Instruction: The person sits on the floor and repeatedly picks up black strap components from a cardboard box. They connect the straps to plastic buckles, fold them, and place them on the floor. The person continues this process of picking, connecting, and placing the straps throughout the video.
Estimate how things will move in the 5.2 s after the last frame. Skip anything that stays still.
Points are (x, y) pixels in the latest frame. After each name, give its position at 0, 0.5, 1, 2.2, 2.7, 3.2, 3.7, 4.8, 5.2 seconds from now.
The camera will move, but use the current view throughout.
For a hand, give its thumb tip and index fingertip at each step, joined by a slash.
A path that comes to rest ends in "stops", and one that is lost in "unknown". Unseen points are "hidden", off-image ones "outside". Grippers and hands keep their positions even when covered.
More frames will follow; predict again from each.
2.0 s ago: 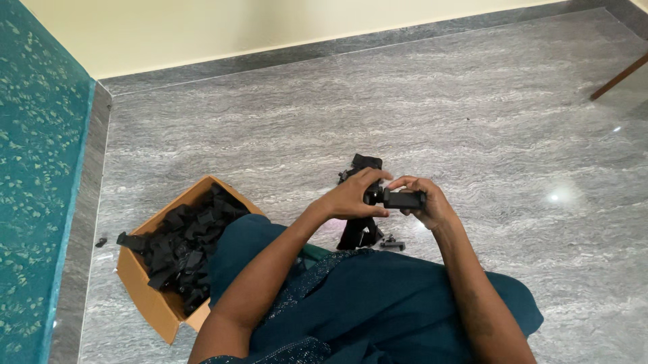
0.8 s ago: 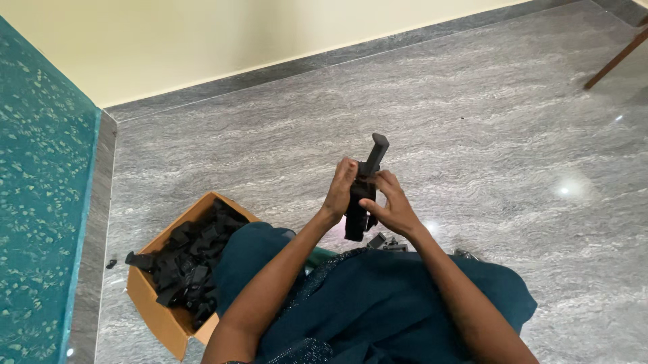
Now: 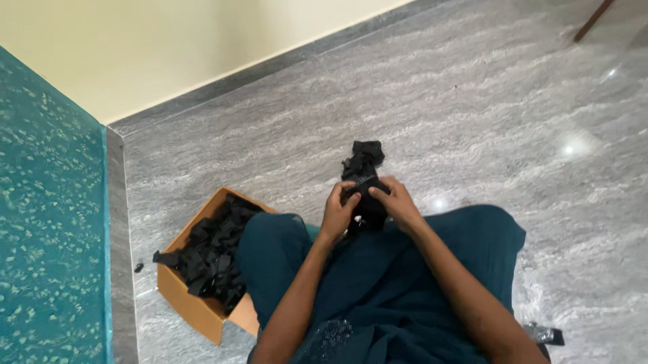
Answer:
black head strap with phone clamp: (366, 200) (362, 198) (363, 205) (334, 195) (334, 190) (353, 200) (372, 206) (375, 186) (353, 184)
left hand: (359, 194)/(356, 182) (358, 192)/(357, 183) (346, 191)/(342, 178) (309, 181)/(302, 170) (294, 181)/(284, 170) (330, 194)/(325, 182) (366, 207)/(360, 189) (366, 204)/(355, 178) (342, 195)/(340, 164)
right hand: (372, 193)/(369, 188) (368, 202)/(377, 177) (386, 200)/(377, 192) (362, 214)/(358, 201) (376, 205)/(370, 181) (394, 186)/(382, 186) (379, 191)/(370, 197) (404, 169)/(387, 163) (380, 193)/(365, 171)

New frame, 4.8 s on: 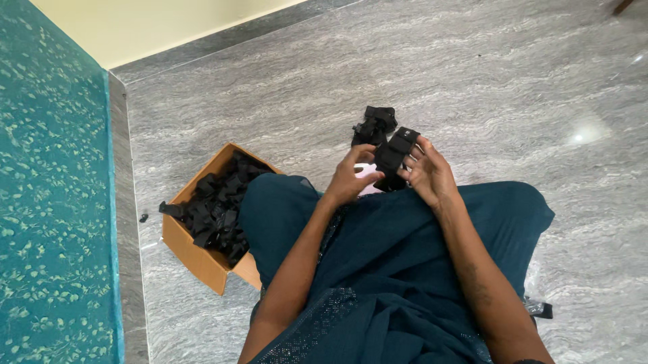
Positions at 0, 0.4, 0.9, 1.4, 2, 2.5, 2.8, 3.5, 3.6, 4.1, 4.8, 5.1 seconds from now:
black head strap with phone clamp: (393, 158) (371, 154) (349, 156) (354, 152) (393, 155) (398, 159) (386, 166) (352, 183) (352, 183) (348, 183) (362, 163) (369, 166)
left hand: (380, 176)/(372, 148) (357, 165)/(360, 132) (338, 140)/(338, 134) (346, 158)/(341, 129) (370, 179)/(386, 149) (379, 194)/(366, 164) (376, 168)/(378, 171) (344, 157)/(338, 139) (340, 156)/(338, 139) (317, 146)/(325, 132) (335, 157)/(323, 143) (340, 163)/(333, 150)
right hand: (427, 142)/(409, 135) (400, 165)/(385, 141) (375, 178)/(377, 157) (369, 184)/(374, 158) (385, 163)/(395, 137) (416, 147)/(414, 129) (404, 170)/(398, 147) (372, 240)/(350, 221) (373, 241)/(352, 220) (379, 235)/(362, 227) (392, 199)/(388, 190) (402, 190)/(397, 184)

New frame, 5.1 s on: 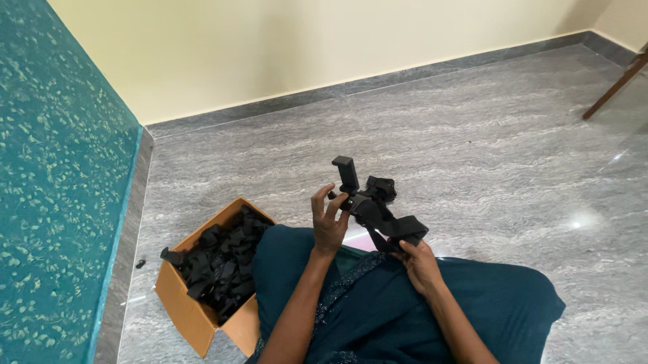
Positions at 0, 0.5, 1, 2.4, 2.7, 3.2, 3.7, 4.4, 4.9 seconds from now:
black head strap with phone clamp: (375, 214) (377, 219) (370, 206) (383, 232) (389, 230) (396, 221) (406, 232) (392, 212) (395, 215)
left hand: (349, 208)/(345, 194) (359, 211)/(347, 197) (358, 216)/(365, 209) (358, 234)/(364, 203) (364, 224)/(365, 217) (351, 218)/(352, 213) (370, 228)/(380, 234) (340, 204)/(348, 205) (390, 237)/(376, 202)
right hand: (403, 240)/(398, 234) (403, 240)/(398, 236) (416, 236)/(415, 228) (399, 230)/(392, 234) (415, 220)/(404, 224) (436, 210)/(425, 204) (453, 210)/(443, 204) (430, 224)/(424, 197) (412, 235)/(403, 209)

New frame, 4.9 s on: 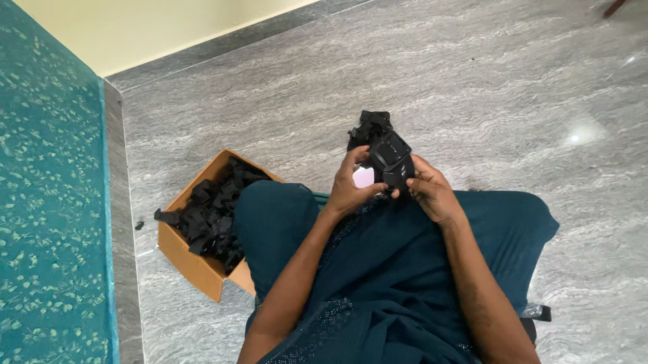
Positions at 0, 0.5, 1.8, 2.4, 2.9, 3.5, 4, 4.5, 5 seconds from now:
black head strap with phone clamp: (389, 162) (376, 164) (359, 195) (361, 191) (385, 194) stops
left hand: (384, 187)/(367, 149) (352, 163)/(337, 136) (357, 177)/(348, 143) (339, 175)/(349, 142) (373, 189)/(365, 149) (389, 192)/(378, 173) (394, 198)/(385, 170) (401, 200)/(390, 172) (390, 198)/(383, 173)
right hand: (408, 182)/(397, 154) (400, 189)/(391, 148) (378, 222)/(360, 217) (387, 187)/(383, 167) (417, 165)/(415, 152) (406, 172)/(403, 158) (408, 167)/(408, 161) (413, 162)/(419, 159) (408, 169)/(407, 161)

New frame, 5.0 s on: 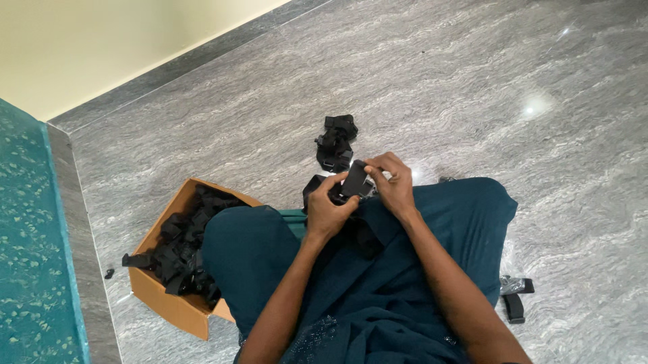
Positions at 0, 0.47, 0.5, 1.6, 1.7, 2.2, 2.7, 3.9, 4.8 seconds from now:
black head strap with phone clamp: (349, 193) (230, 179) (213, 183) (202, 252) hidden hidden hidden hidden hidden
black head strap with mounting plate: (340, 127) (340, 127) (340, 127) (340, 127) (340, 127) (340, 127) (340, 127) (335, 135) (331, 163)
black head strap with phone clamp: (333, 152) (333, 152) (333, 152) (333, 152) (333, 152) (333, 152) (329, 158) (332, 172) (320, 207)
left hand: (356, 199)/(346, 175) (215, 175)/(196, 168) (194, 178)/(176, 173) (204, 243)/(188, 248) (209, 240)/(202, 240) (258, 135)/(254, 129) (346, 179)/(352, 165) (343, 161)/(347, 137) (340, 174)/(337, 164)
right hand: (368, 166)/(366, 159) (372, 165)/(366, 163) (373, 164)/(367, 163) (386, 162)/(382, 164) (383, 164)/(379, 164) (358, 144)/(354, 144) (350, 144)/(345, 134) (371, 150)/(368, 142) (361, 155)/(359, 149)

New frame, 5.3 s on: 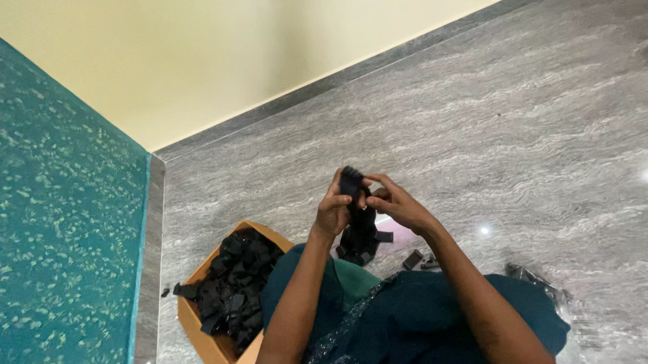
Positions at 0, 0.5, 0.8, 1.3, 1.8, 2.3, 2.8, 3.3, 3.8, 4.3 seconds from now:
black head strap with mounting plate: (354, 194) (377, 193) (351, 196) (339, 203) (376, 220) (369, 214) (379, 216) (353, 203) (367, 216) (380, 226)
left hand: (348, 200)/(352, 174) (341, 183)/(344, 160) (328, 180)/(317, 157) (337, 184)/(328, 151) (388, 227)/(385, 183) (357, 187)/(364, 176) (380, 223)/(379, 187) (333, 173)/(341, 171) (346, 184)/(335, 169) (374, 199)/(370, 186)
right hand: (366, 201)/(364, 178) (405, 178)/(402, 161) (389, 184)/(384, 175) (350, 228)/(353, 206) (396, 182)/(386, 189) (394, 197)/(394, 204) (408, 183)/(404, 190) (381, 225)/(373, 193) (390, 203)/(392, 201) (392, 192)/(383, 194)

